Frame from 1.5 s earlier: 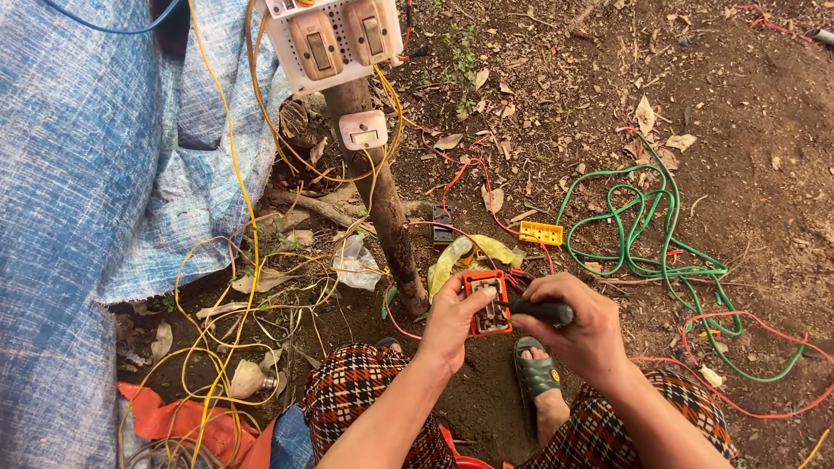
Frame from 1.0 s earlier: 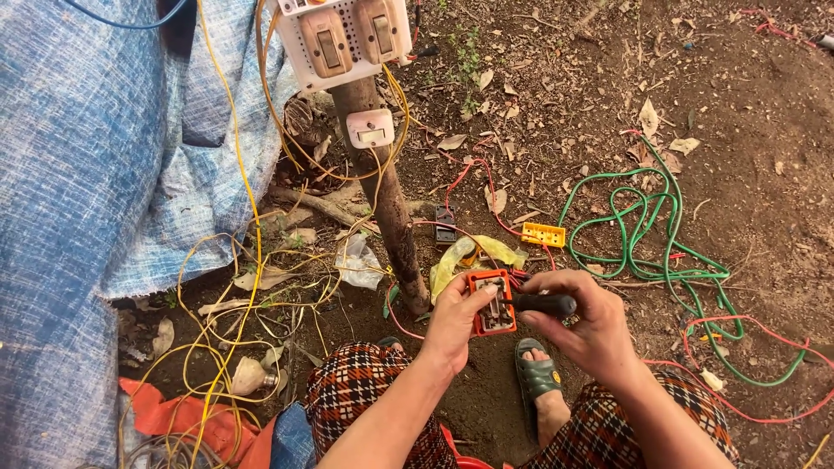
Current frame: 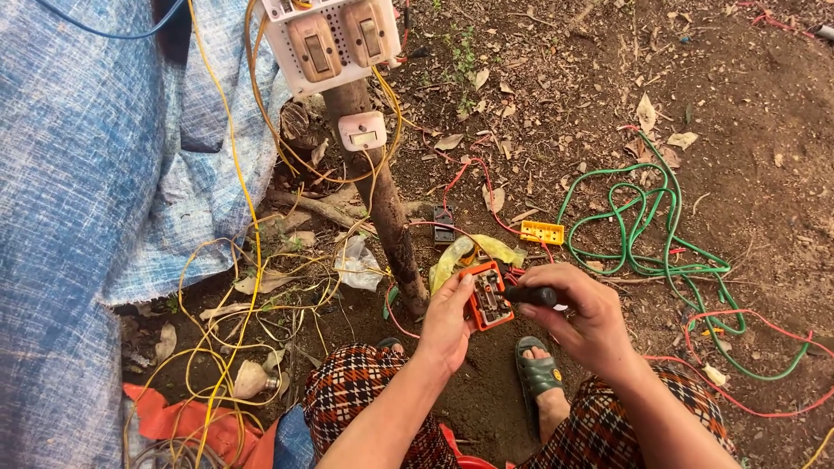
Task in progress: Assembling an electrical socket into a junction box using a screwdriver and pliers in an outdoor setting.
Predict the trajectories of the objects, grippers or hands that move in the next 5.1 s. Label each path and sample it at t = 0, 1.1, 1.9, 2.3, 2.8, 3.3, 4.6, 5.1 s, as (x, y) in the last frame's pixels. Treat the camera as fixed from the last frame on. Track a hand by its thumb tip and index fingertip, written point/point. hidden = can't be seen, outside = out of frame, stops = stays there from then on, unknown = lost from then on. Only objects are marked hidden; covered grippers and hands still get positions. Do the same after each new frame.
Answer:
orange electrical socket: (486, 296) (470, 284) (453, 318) (455, 313) (457, 307) (459, 301) (476, 293) (490, 283)
black-handled screwdriver: (528, 296) (509, 271) (494, 282) (471, 286) (483, 282) (479, 297) (513, 290) (530, 282)
left hand: (467, 277)/(476, 270) (449, 273)/(454, 260) (443, 278)/(457, 267) (444, 278)/(458, 270) (443, 276)/(458, 270) (445, 272)/(457, 263) (444, 256)/(463, 255) (490, 310)/(463, 242)
right hand: (521, 306)/(527, 285) (492, 280)/(505, 253) (478, 295)/(478, 266) (467, 301)/(468, 271) (473, 295)/(479, 267) (491, 296)/(489, 290) (504, 315)/(492, 271) (507, 318)/(501, 272)

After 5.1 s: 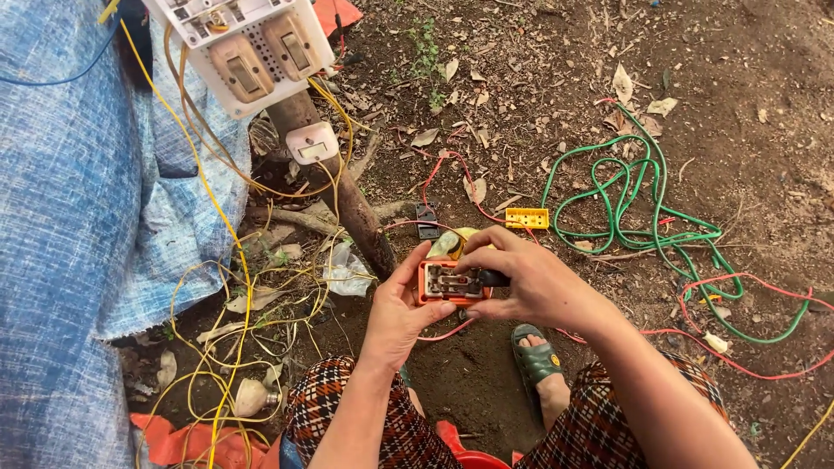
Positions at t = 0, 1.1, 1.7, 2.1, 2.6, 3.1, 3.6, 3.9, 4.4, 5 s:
orange electrical socket: (452, 283) (455, 295) (455, 293) (464, 289) (466, 290) (467, 292) (467, 292) (465, 289) (460, 282) (458, 280)
black-handled screwdriver: (490, 278) (485, 302) (483, 301) (543, 279) (522, 271) (516, 270) (517, 270) (528, 281) (503, 290) (500, 289)
left hand: (455, 310)/(426, 243) (466, 325)/(449, 267) (450, 301)/(439, 253) (455, 313)/(441, 251) (457, 325)/(443, 257) (457, 325)/(445, 259) (458, 326)/(448, 260) (457, 320)/(446, 255) (454, 315)/(438, 252) (451, 311)/(434, 251)
right hand: (470, 317)/(461, 270) (490, 308)/(478, 296) (484, 302)/(483, 294) (505, 319)/(500, 270) (495, 282)/(494, 268) (480, 285)/(480, 273) (479, 281)/(480, 272) (485, 279)/(487, 270) (492, 293)/(499, 284) (488, 287)/(490, 283)

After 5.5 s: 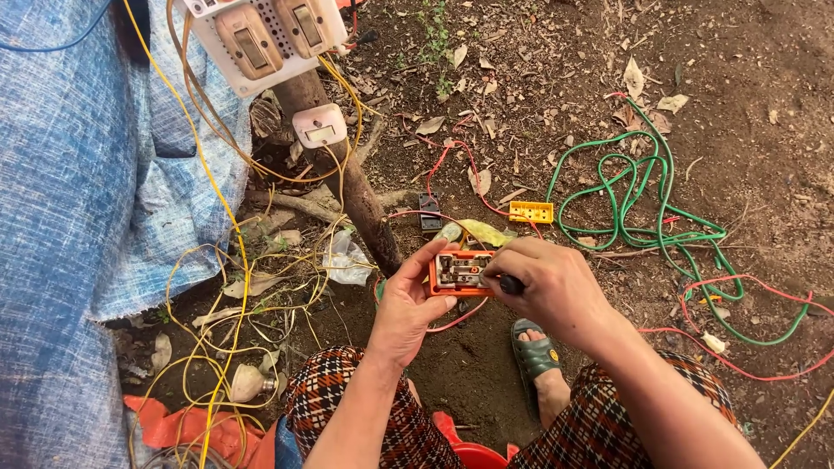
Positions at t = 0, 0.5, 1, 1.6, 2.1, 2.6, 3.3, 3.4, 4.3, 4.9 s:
black-handled screwdriver: (506, 283) (507, 281) (505, 285) (501, 291) (508, 286) (501, 285) (545, 278) (524, 278) (515, 275) (510, 276)
left hand: (457, 305)/(441, 244) (457, 306)/(443, 244) (456, 305)/(441, 242) (456, 305)/(441, 242) (456, 303)/(441, 242) (459, 299)/(443, 247) (448, 291)/(430, 254) (448, 280)/(431, 258) (452, 280)/(438, 270) (453, 284)/(447, 266)
right hand: (493, 281)/(494, 276) (496, 280)/(497, 277) (496, 284)/(498, 281) (491, 286)/(483, 281) (493, 289)/(485, 272) (490, 285)/(484, 277) (538, 308)/(526, 265) (501, 299)/(501, 269) (488, 286)/(494, 267) (481, 287)/(489, 269)

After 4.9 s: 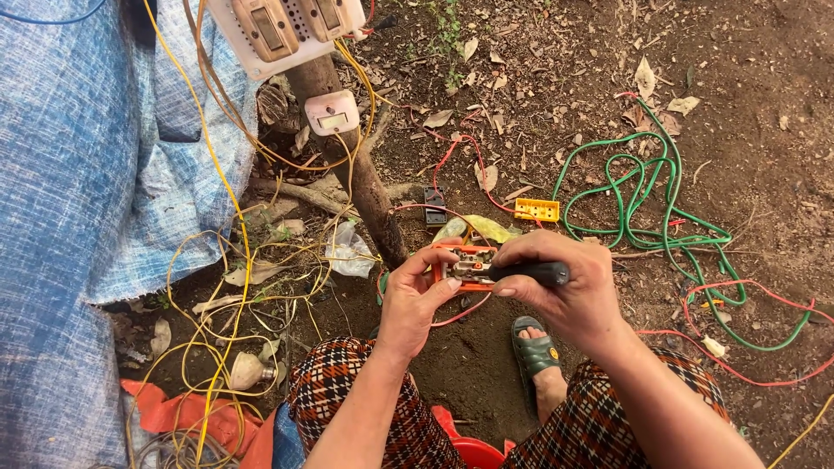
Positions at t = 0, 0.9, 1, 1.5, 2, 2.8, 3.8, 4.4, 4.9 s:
black-handled screwdriver: (521, 272) (533, 257) (532, 257) (532, 251) (524, 253) (509, 248) (501, 255) stops
right hand: (492, 283)/(499, 265) (520, 253)/(518, 248) (523, 250)/(519, 248) (526, 235)/(519, 243) (504, 246)/(507, 244) (499, 260)/(504, 232) (501, 265)/(504, 232) (516, 260)/(506, 231) (504, 267)/(509, 234)

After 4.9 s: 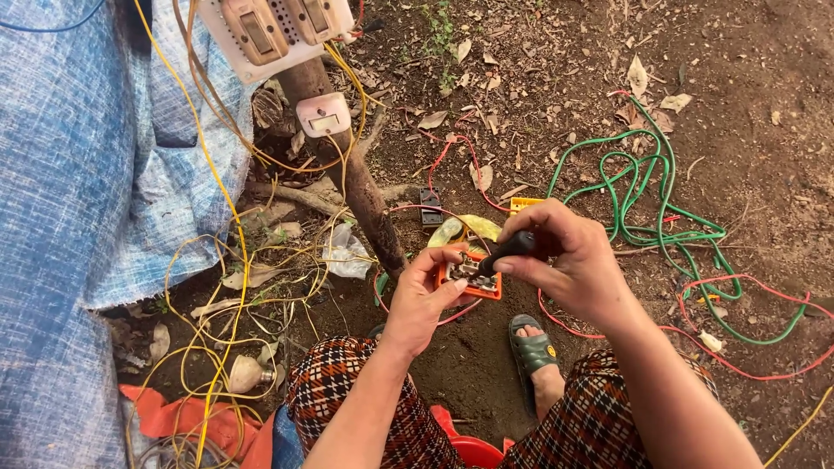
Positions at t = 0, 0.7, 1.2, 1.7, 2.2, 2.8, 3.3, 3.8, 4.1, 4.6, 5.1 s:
orange electrical socket: (469, 274) (468, 271) (467, 270) (468, 269) (468, 271) (470, 267) (468, 266) (455, 257) (451, 254) (452, 251) (459, 264)
black-handled screwdriver: (504, 253) (504, 250) (503, 253) (502, 255) (506, 248) (506, 252) (508, 261) (502, 259) (499, 257) (511, 249) (552, 228)
left hand: (467, 281)/(460, 261) (462, 282)/(448, 237) (461, 281)/(445, 234) (463, 280)/(445, 234) (463, 284)/(447, 235) (463, 294)/(445, 233) (463, 294)/(446, 237) (455, 286)/(436, 233) (449, 281)/(429, 231) (450, 280)/(427, 228) (448, 291)/(435, 224)
right hand: (503, 265)/(508, 233) (500, 263)/(505, 232) (500, 270)/(491, 232) (497, 266)/(494, 235) (496, 263)/(506, 232) (500, 267)/(502, 232) (502, 277)/(496, 250) (486, 268)/(501, 249) (479, 262)/(497, 246) (484, 249)/(510, 238) (526, 229)/(522, 213)

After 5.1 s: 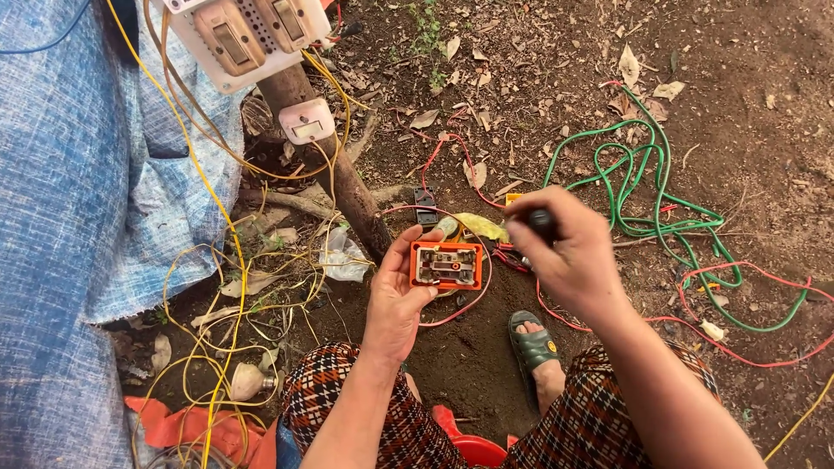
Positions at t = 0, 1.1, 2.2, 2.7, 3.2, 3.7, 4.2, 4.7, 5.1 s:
black-handled screwdriver: (534, 225) (492, 267) (488, 269) (480, 272) (524, 248) (488, 265) (482, 276) (480, 267) (477, 261)
left hand: (435, 292)/(420, 226) (443, 292)/(426, 227) (445, 289)/(425, 227) (421, 260)/(421, 232) (420, 258)/(419, 232) (422, 258)/(421, 233) stops
right hand: (509, 227)/(504, 212) (472, 267)/(474, 264) (471, 269)/(474, 266) (467, 274)/(468, 268) (504, 266)/(502, 237) (472, 284)/(473, 258) (463, 302)/(463, 270) (471, 282)/(467, 262) (474, 276)/(467, 254)

